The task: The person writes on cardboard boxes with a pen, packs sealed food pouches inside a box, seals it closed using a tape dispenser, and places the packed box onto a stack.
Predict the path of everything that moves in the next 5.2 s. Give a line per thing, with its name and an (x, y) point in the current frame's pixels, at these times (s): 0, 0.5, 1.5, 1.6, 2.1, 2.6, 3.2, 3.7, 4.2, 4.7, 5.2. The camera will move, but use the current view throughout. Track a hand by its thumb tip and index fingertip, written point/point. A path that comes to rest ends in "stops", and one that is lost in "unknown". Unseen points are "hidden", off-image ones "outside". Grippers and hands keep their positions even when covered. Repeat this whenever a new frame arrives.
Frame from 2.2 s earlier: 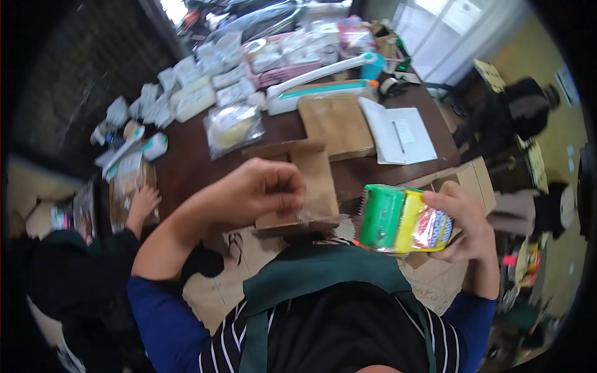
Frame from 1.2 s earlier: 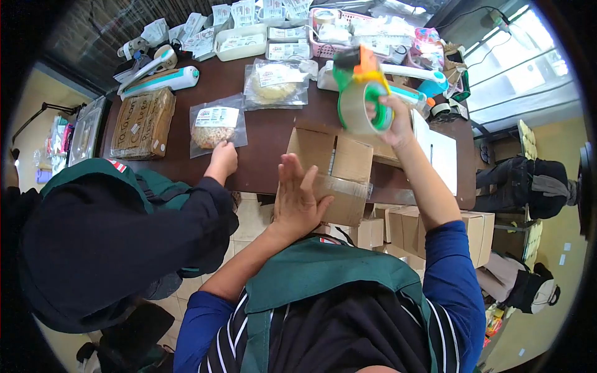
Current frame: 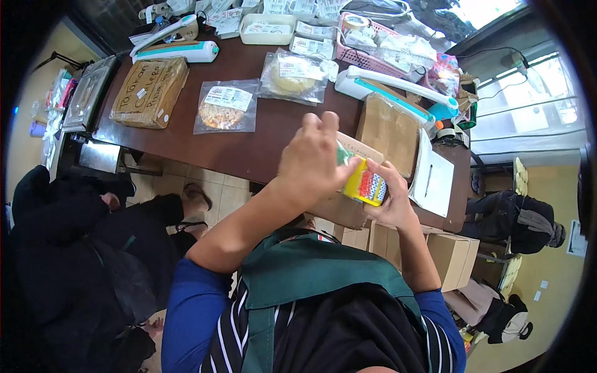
green and yellow tape dispenser: (362, 179) (342, 175) (315, 160) (316, 159) (313, 160) (312, 159) (397, 182) (395, 196) (395, 206) (386, 200) (386, 206)
cardboard box with handwritten name: (347, 191) (347, 191) (323, 183) (320, 183) (322, 184) (334, 189) (341, 172) (356, 168) (366, 170) (356, 172) (351, 172)
left hand: (355, 160)/(326, 126) (276, 156)/(273, 142) (294, 163)/(293, 155) (293, 168)/(293, 156) (316, 199)/(301, 154) (316, 187)/(307, 162) (323, 189)/(300, 147) (369, 184)/(373, 150) (371, 195)/(381, 165) (378, 214)/(367, 187) (377, 207)/(368, 192)
right hand: (367, 201)/(367, 161) (361, 200)/(355, 158) (328, 179)/(315, 139) (330, 178)/(317, 138) (326, 176)/(317, 138) (325, 182)/(317, 144) (411, 209)/(394, 173) (408, 222)/(402, 189) (403, 228)/(402, 203) (393, 220)/(388, 193) (392, 227)/(392, 204)

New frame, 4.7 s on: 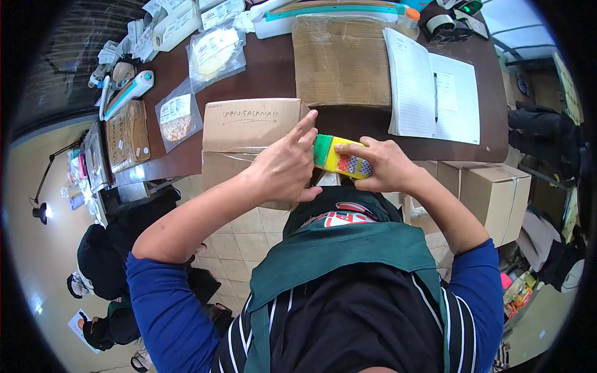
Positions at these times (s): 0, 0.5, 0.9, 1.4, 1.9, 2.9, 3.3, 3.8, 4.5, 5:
green and yellow tape dispenser: (341, 158) (352, 162) (345, 159) (351, 66) (350, 83) stops
cardboard box with handwritten name: (254, 152) (252, 152) (243, 149) (238, 148) (237, 147) (343, 239) (385, 212) (395, 192) stops
left hand: (317, 188)/(296, 154) (313, 179)/(305, 158) (306, 171)/(294, 146) (335, 202)/(341, 181) (220, 141)/(179, 118) (331, 239)/(327, 218) (386, 207)/(384, 191) (398, 185)/(402, 174) (394, 188)/(407, 181) (387, 190)/(402, 188)
right hand: (360, 182)/(338, 149) (374, 186)/(353, 160) (358, 177)/(347, 151) (346, 104)/(336, 68) (220, 142)/(216, 105) (371, 262)/(376, 252) (397, 230)/(395, 232) (403, 206)/(400, 211) (390, 198)/(406, 202) (385, 196)/(403, 195)

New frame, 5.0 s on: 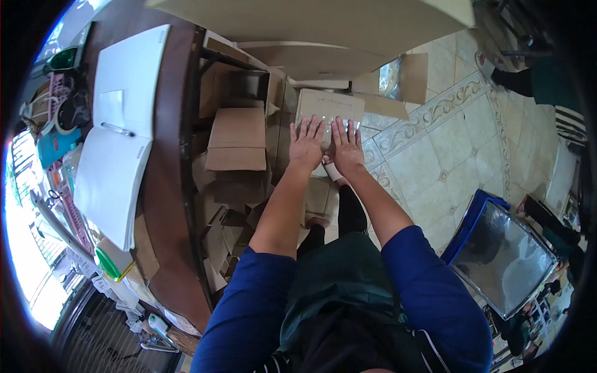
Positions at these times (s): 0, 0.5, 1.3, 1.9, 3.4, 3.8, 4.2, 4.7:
plain cardboard box: (237, 141) (237, 141) (237, 141) (237, 141) (237, 141) (250, 162) (264, 184) (256, 280)
left hand: (315, 149)/(321, 121) (277, 269)/(276, 258) (267, 303)/(270, 298) (280, 302)/(283, 297) (292, 274)/(293, 269) (317, 268)/(318, 263) (321, 267)/(322, 262) (247, 309)/(264, 287)
right hand: (326, 152)/(334, 121) (247, 331)/(244, 318) outside outside (297, 231)/(303, 221) (269, 168)/(274, 164) (262, 170)/(264, 164) (315, 261)/(312, 248)

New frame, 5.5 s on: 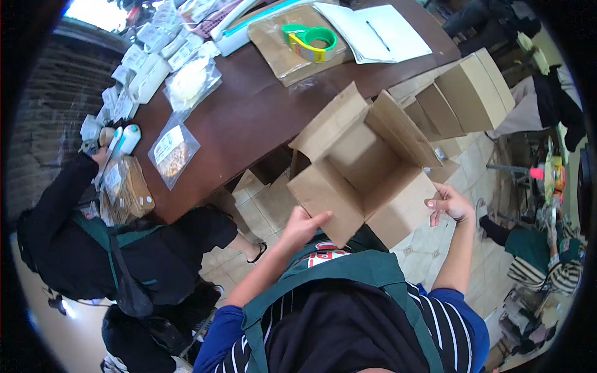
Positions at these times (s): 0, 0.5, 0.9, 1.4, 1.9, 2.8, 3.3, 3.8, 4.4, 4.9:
plain cardboard box: (364, 168) (340, 156) (350, 125) (360, 121) (360, 121) (360, 121) hidden hidden hidden hidden
plain cardboard box: (312, 171) (312, 171) (312, 171) (312, 162) (326, 181) (256, 116) (250, 101) (256, 116) (238, 117) (235, 121)
left hand: (329, 213)/(329, 203) (315, 179)/(313, 177) (322, 146)/(314, 144) (325, 233)/(320, 221) (297, 214)/(279, 207) (177, 109)/(152, 106) (160, 90)/(183, 88) (217, 134)/(219, 134) (189, 149)/(182, 131) (184, 150)/(183, 133)
right hand: (427, 204)/(420, 190) (375, 174)/(373, 172) (366, 134)/(369, 129) (326, 170)/(334, 167) (351, 193)/(350, 192) (312, 74)/(306, 69) (298, 145)/(282, 137) (282, 122)/(255, 106) (265, 107)/(244, 86) (252, 87)/(231, 83)

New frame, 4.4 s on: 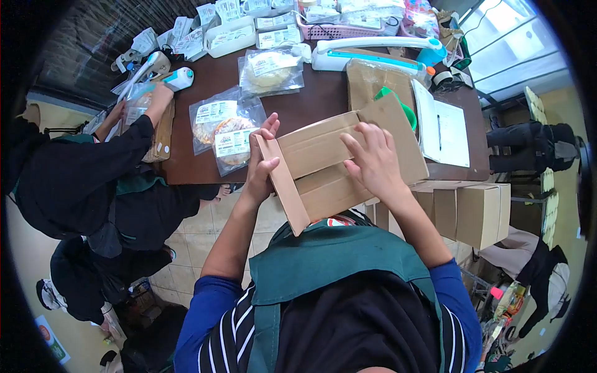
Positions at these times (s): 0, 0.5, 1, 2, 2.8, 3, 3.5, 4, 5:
plain cardboard box: (334, 163) (319, 164) (322, 171) (345, 144) (341, 147) (334, 154) (342, 165) (353, 155) (325, 147)
ballpoint pen: (439, 132) (439, 132) (439, 132) (439, 132) (439, 132) (439, 132) (439, 132) (439, 132) (447, 102)
left hand: (276, 159)/(271, 134) (263, 152)/(268, 134) (266, 154)/(277, 134) (314, 146)/(292, 119) (309, 149)/(279, 113) (308, 145)/(282, 115) (314, 147)/(305, 128) (318, 182)/(319, 153) (313, 183)/(311, 165)
right hand: (349, 162)/(348, 137) (347, 137)/(333, 121) (346, 183)/(337, 154) (420, 160)/(420, 135) (388, 203)/(383, 193) (382, 218)/(377, 211) (366, 191)/(371, 169) (375, 153)/(378, 135) (420, 104)/(425, 105)

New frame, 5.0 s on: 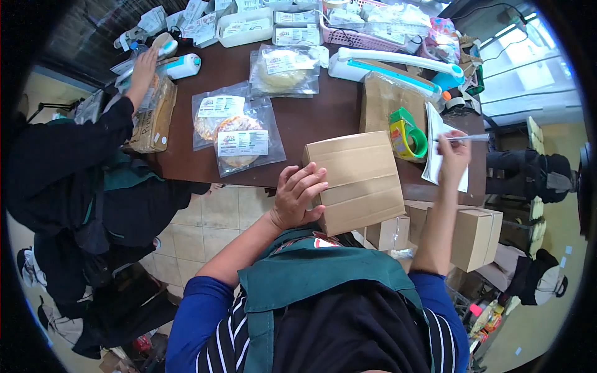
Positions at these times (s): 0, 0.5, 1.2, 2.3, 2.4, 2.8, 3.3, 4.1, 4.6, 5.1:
plain cardboard box: (356, 181) (344, 192) (343, 189) stops
ballpoint pen: (465, 138) (347, 164) (345, 159) (350, 158) (351, 158) (354, 158) (356, 158) (360, 158) (358, 157) (364, 158)
right hand: (438, 135)/(443, 137) (326, 143)/(335, 161) (327, 140)/(336, 159) (334, 141)/(343, 159) (335, 141)/(343, 159) (336, 141)/(346, 159) (337, 139)/(345, 157) (342, 139)/(347, 157) (341, 140)/(349, 158) (345, 139)/(352, 156)

